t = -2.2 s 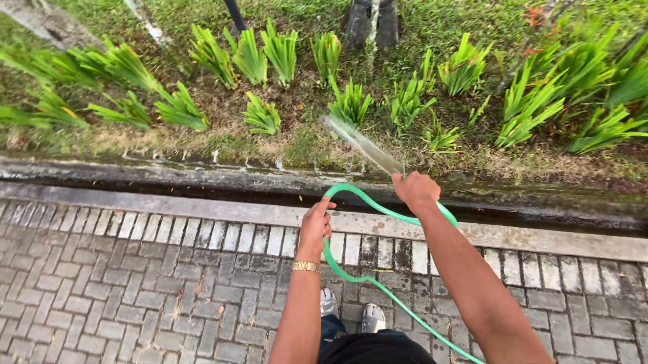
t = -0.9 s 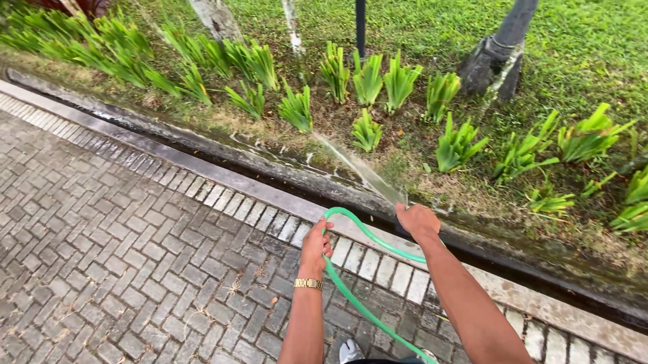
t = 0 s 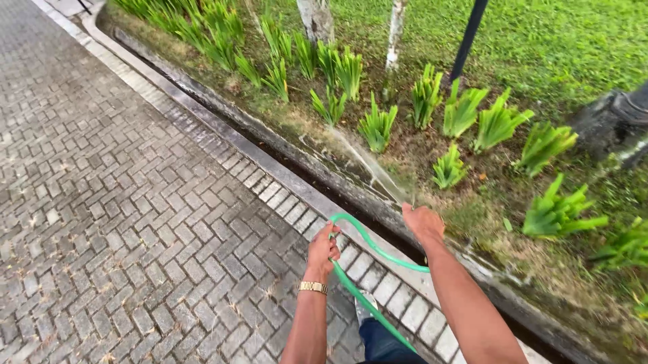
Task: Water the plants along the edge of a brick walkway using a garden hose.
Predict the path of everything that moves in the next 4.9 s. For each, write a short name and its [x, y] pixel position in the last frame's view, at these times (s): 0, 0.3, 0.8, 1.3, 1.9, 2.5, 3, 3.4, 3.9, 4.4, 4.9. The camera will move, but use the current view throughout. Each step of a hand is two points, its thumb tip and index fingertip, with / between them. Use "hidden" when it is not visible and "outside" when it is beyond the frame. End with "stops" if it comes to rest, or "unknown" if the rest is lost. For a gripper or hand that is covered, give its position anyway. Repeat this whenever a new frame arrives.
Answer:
green garden hose: [349, 218] [357, 204] [359, 153] [356, 103] [408, 153] [426, 159] [440, 157] [419, 148] [407, 159] [405, 163] [411, 164]
left hand: [329, 223]/[337, 231] [336, 212]/[346, 218] [336, 153]/[347, 160] [330, 98]/[341, 105] [388, 155]/[396, 163] [408, 160]/[413, 170] [419, 155]/[423, 166] [406, 151]/[410, 158] [397, 153]/[402, 163] stops
right hand: [405, 203]/[419, 214] [405, 187]/[419, 200] [429, 162]/[436, 181] [422, 141]/[431, 157] [448, 141]/[460, 154] [471, 157]/[482, 167] [490, 158]/[504, 169] [488, 162]/[472, 175] [466, 185]/[454, 198] [460, 194]/[455, 215] [459, 186]/[465, 204]

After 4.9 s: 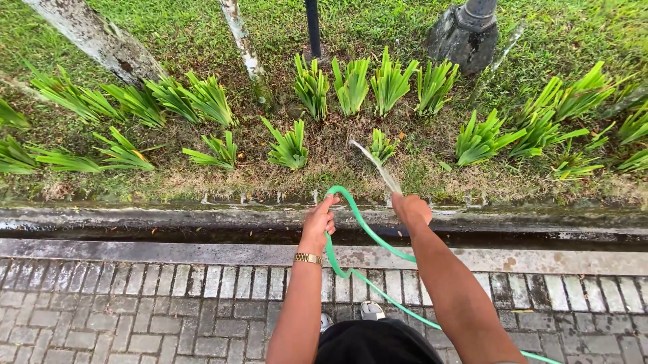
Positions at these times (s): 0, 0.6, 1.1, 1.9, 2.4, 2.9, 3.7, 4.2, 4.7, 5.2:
green garden hose: [344, 192] [354, 186] [356, 185] [355, 186] [355, 188] [353, 187] [347, 195] [340, 204] [328, 210] [329, 212]
left hand: [330, 197]/[339, 201] [333, 193]/[343, 197] [331, 193]/[342, 196] [329, 194]/[341, 198] [331, 196]/[342, 201] [328, 196]/[339, 201] [323, 212]/[335, 213] [320, 222]/[332, 223] [308, 228]/[320, 228] [311, 232]/[322, 231]
right hand: [398, 193]/[409, 205] [408, 179]/[426, 191] [408, 167]/[428, 181] [417, 167]/[433, 188] [424, 159]/[440, 171] [423, 161]/[440, 174] [403, 155]/[419, 166] [389, 166]/[410, 176] [376, 179]/[398, 189] [370, 176]/[390, 185]

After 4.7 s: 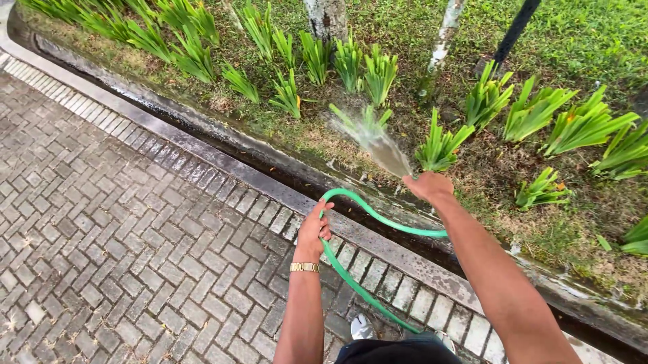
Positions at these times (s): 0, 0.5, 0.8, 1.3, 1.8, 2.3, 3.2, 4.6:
green garden hose: [346, 192] [346, 195] [359, 188] [388, 179] [363, 171] [321, 170] [302, 119] [323, 105]
left hand: [321, 201]/[332, 206] [323, 205]/[334, 209] [339, 199]/[350, 204] [377, 190]/[387, 195] [347, 180]/[359, 185] [302, 178]/[316, 184] [282, 126]/[295, 131] [297, 101]/[306, 112]
right hand: [403, 178]/[422, 196] [398, 174]/[416, 190] [409, 168]/[425, 176] [417, 168]/[432, 178] [403, 168]/[421, 174] [371, 162]/[385, 172] [343, 110]/[362, 121] [364, 102]/[380, 114]

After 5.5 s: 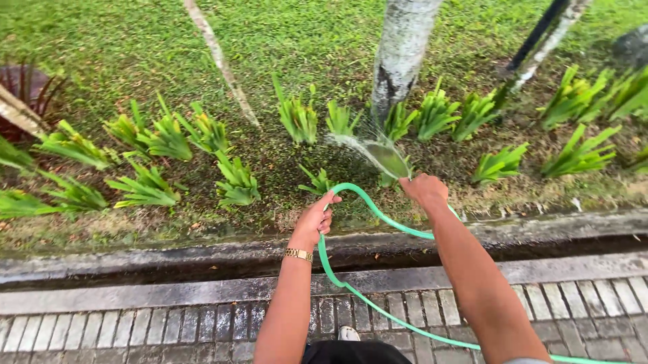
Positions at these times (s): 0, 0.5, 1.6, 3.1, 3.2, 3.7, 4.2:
green garden hose: [353, 188] [365, 193] [271, 224] [105, 180] [91, 178] [53, 183] outside
left hand: [330, 192]/[339, 202] [340, 191]/[347, 203] [246, 239]/[262, 241] [71, 193]/[94, 192] [54, 191]/[78, 190] [12, 194]/[33, 193] outside
right hand: [402, 176]/[419, 184] [416, 194]/[436, 204] [313, 219]/[333, 217] [151, 159]/[177, 162] [144, 159]/[171, 164] [106, 156]/[130, 165] [24, 149]/[56, 152]

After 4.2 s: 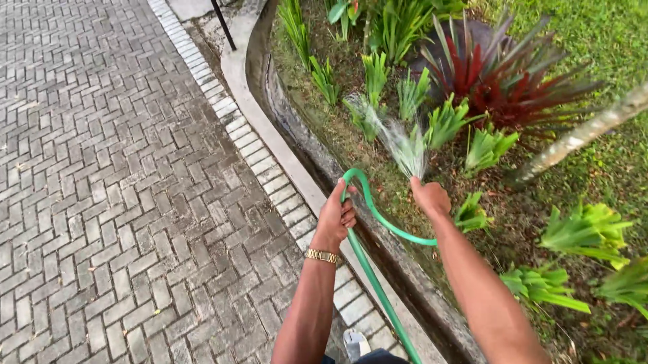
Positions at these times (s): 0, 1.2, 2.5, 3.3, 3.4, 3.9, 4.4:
green garden hose: [360, 175] [271, 64] [260, 5] outside [273, 20] [308, 10] [286, 72]
left hand: [340, 181]/[353, 192] [250, 55]/[258, 64] outside outside outside/[288, 4] [307, 14]/[306, 16] [292, 57]/[294, 54]
right hand: [413, 177]/[425, 192] [319, 64]/[327, 86] [298, 15]/[306, 36] [287, 2]/[288, 22] outside/[281, 21] [287, 21]/[288, 43] [302, 86]/[298, 104]

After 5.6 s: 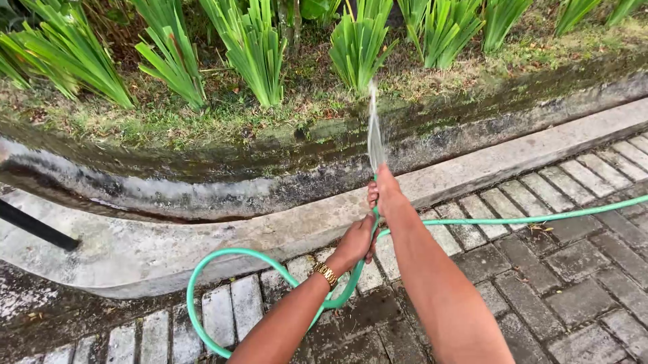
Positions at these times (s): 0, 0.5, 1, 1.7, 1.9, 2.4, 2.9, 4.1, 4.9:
green garden hose: [342, 299] [342, 306] [345, 311] [344, 314] [340, 317] [326, 329] [325, 332] [324, 330] [335, 323]
left hand: [371, 215]/[376, 236] [379, 214]/[381, 239] [382, 221]/[385, 242] [379, 221]/[383, 243] [375, 223]/[379, 246] [347, 226]/[351, 252] [347, 227]/[351, 253] [348, 225]/[350, 251] [344, 215]/[356, 240]
right hand: [378, 167]/[379, 184] [387, 167]/[388, 183] [389, 171]/[385, 187] [389, 169]/[385, 188] [382, 171]/[378, 191] [335, 177]/[337, 197] [336, 177]/[336, 199] [336, 176]/[336, 198] [319, 170]/[322, 190]

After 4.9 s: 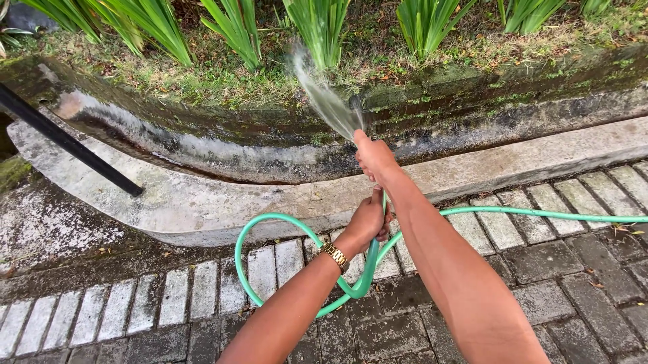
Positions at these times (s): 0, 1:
green garden hose: [359, 290] [376, 247]
left hand: [379, 186]/[388, 213] [377, 264]/[364, 266]
right hand: [356, 137]/[357, 159] [400, 57]/[393, 86]

